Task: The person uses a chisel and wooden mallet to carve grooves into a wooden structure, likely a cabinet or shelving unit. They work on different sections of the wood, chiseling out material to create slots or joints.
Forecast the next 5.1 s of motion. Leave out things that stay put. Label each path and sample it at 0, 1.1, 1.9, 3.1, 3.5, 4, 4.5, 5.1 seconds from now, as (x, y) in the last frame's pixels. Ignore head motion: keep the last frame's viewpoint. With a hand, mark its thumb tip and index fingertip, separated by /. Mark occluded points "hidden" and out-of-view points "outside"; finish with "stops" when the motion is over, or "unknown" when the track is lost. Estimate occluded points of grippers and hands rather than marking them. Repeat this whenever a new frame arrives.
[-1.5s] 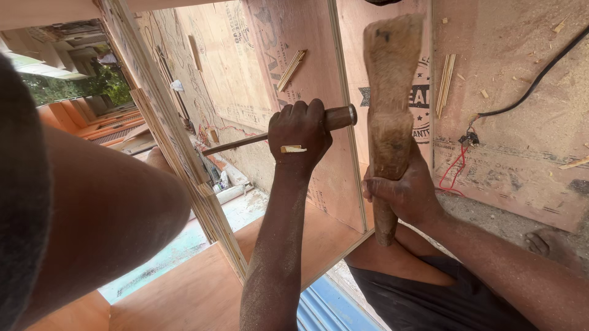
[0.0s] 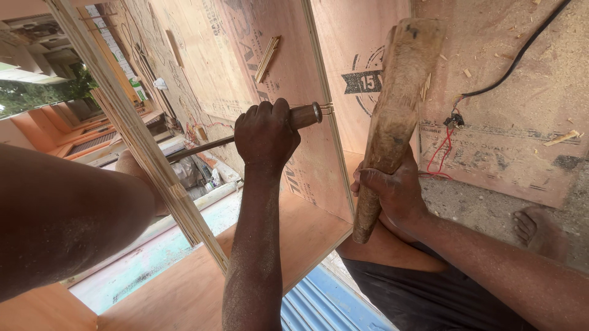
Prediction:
wooden mallet: (391, 129) (416, 121) (381, 113) (386, 113) (367, 145) (403, 124) (346, 166) (365, 124)
right hand: (359, 171)/(374, 146) (364, 172)/(369, 163) (353, 166)/(370, 124) (356, 164)/(371, 134) (353, 183)/(364, 153) (356, 171)/(360, 165) (342, 203)/(349, 169) (345, 172)/(356, 137)

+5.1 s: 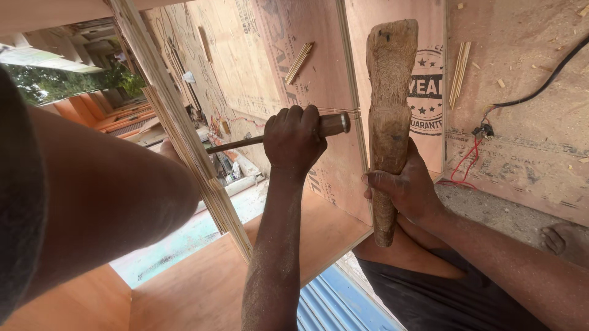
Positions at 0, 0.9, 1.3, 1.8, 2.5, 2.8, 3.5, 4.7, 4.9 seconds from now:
wooden mallet: (389, 131) (371, 170) (396, 141) (393, 142) (393, 137) (393, 138) (373, 171) (377, 149) (382, 134)
right hand: (367, 175)/(380, 143) (356, 202)/(367, 170) (371, 176)/(382, 156) (367, 179)/(380, 152) (369, 176)/(382, 145) (368, 176)/(380, 147) (362, 208)/(370, 172) (361, 189)/(373, 154) (362, 179)/(372, 146)

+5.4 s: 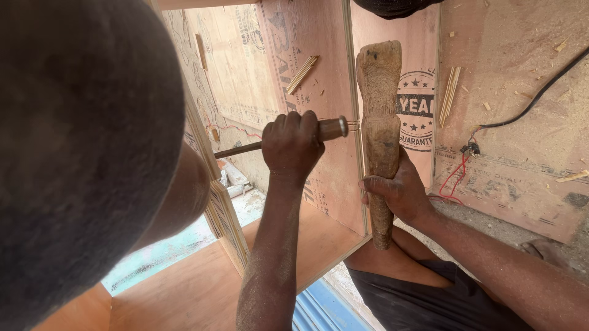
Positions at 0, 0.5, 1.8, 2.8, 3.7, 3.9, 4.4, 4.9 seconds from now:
wooden-handled chisel: (280, 142) (307, 137) (395, 274) (408, 273) (367, 282) (375, 274) (375, 285) (345, 201)
wooden mallet: (381, 143) (385, 132) (408, 189) (444, 185) (444, 188) (432, 178) (429, 174) (470, 203)
left hand: (308, 119)/(307, 127) (340, 129)/(337, 123) (404, 279)/(389, 254) (433, 268)/(403, 263) (379, 281)/(370, 274) (389, 273)/(379, 269) (390, 286)/(369, 270) (350, 201)/(338, 189)
right hand: (360, 181)/(371, 154) (365, 172)/(376, 146) (371, 145)/(379, 118) (428, 208)/(436, 159) (438, 197)/(445, 206) (435, 200)/(442, 204) (435, 199)/(440, 200) (455, 215)/(459, 205)

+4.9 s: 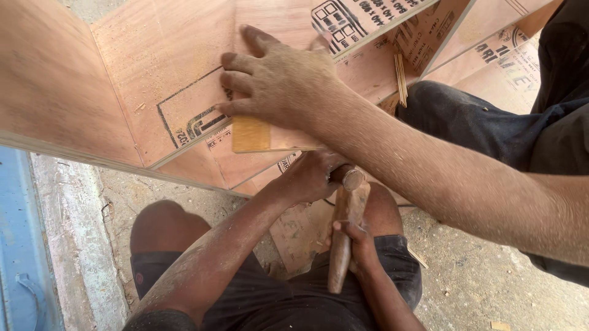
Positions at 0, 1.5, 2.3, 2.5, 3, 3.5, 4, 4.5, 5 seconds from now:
wooden-handled chisel: (342, 174) (322, 74) (309, 84) (325, 86) (319, 92) (313, 97) (308, 103) (308, 83) (307, 79)
wooden mallet: (346, 225) (370, 212) (381, 196) (399, 190) (356, 150) (354, 149) (352, 150) (389, 182) (384, 183)
left hand: (344, 177)/(351, 166) (344, 91)/(333, 80) (333, 91)/(319, 92) (346, 103)/(345, 75) (342, 106)/(336, 99) (340, 101)/(340, 89) (326, 120)/(318, 99) (334, 99)/(315, 92) (331, 93)/(311, 92)
right hand: (339, 225)/(333, 222) (352, 244)/(356, 228) (355, 236)/(373, 207) (355, 233)/(377, 203) (347, 195)/(383, 168) (347, 193)/(378, 170) (347, 200)/(375, 169) (356, 215)/(393, 186) (353, 216)/(389, 187)

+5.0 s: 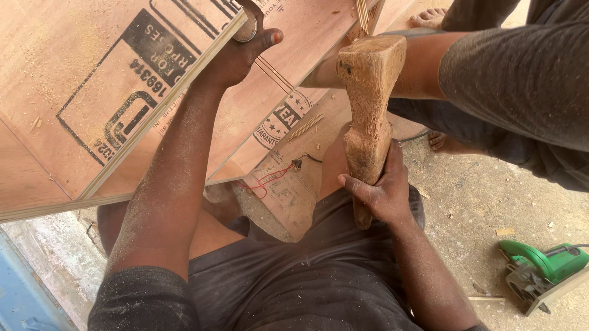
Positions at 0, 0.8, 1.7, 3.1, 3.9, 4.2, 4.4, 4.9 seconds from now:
wooden-handled chisel: (246, 28) (251, 24) (273, 40) (266, 9) (263, 3) (271, 24) (281, 25) (274, 39)
wooden mallet: (369, 131) (365, 133) (382, 118) (376, 124) (373, 122) (432, 111) (443, 127) (335, 85)
left hand: (281, 38)/(257, 44) (285, 38)/(266, 36) (301, 54)/(279, 41) (288, 29)/(269, 10) (282, 26)/(269, 22) (299, 46)/(279, 17) (305, 47)/(286, 24) (302, 46)/(292, 28)
right hand: (343, 178)/(375, 134) (339, 177)/(372, 135) (337, 157)/(347, 141) (346, 167)/(374, 134) (343, 168)/(367, 135) (364, 161)/(392, 134) (349, 144)/(353, 142) (327, 143)/(353, 107)

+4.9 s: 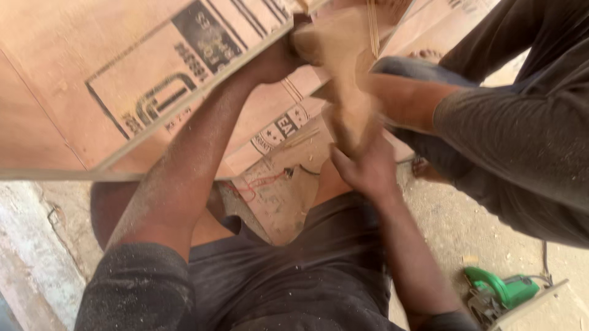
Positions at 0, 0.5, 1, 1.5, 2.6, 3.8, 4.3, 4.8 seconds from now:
wooden-handled chisel: (298, 44) (306, 78) (301, 78) (303, 82) (309, 78) (314, 78) (298, 13) (290, 27)
wooden mallet: (348, 97) (399, 145) (446, 157) (442, 172) (389, 141) (379, 143) (379, 143) (370, 147)
left hand: (323, 56)/(316, 37) (342, 99)/(342, 93) (333, 92)/(329, 80) (328, 94)/(330, 83) (339, 94)/(342, 82) (352, 97)/(348, 91) (309, 33)/(297, 34) (307, 34)/(294, 41)
right hand: (332, 149)/(362, 119) (361, 181)/(388, 157) (383, 193)/(414, 164) (369, 192)/(396, 169) (343, 176)/(378, 150) (339, 174)/(365, 150) (343, 176)/(364, 156) (337, 181)/(359, 158)

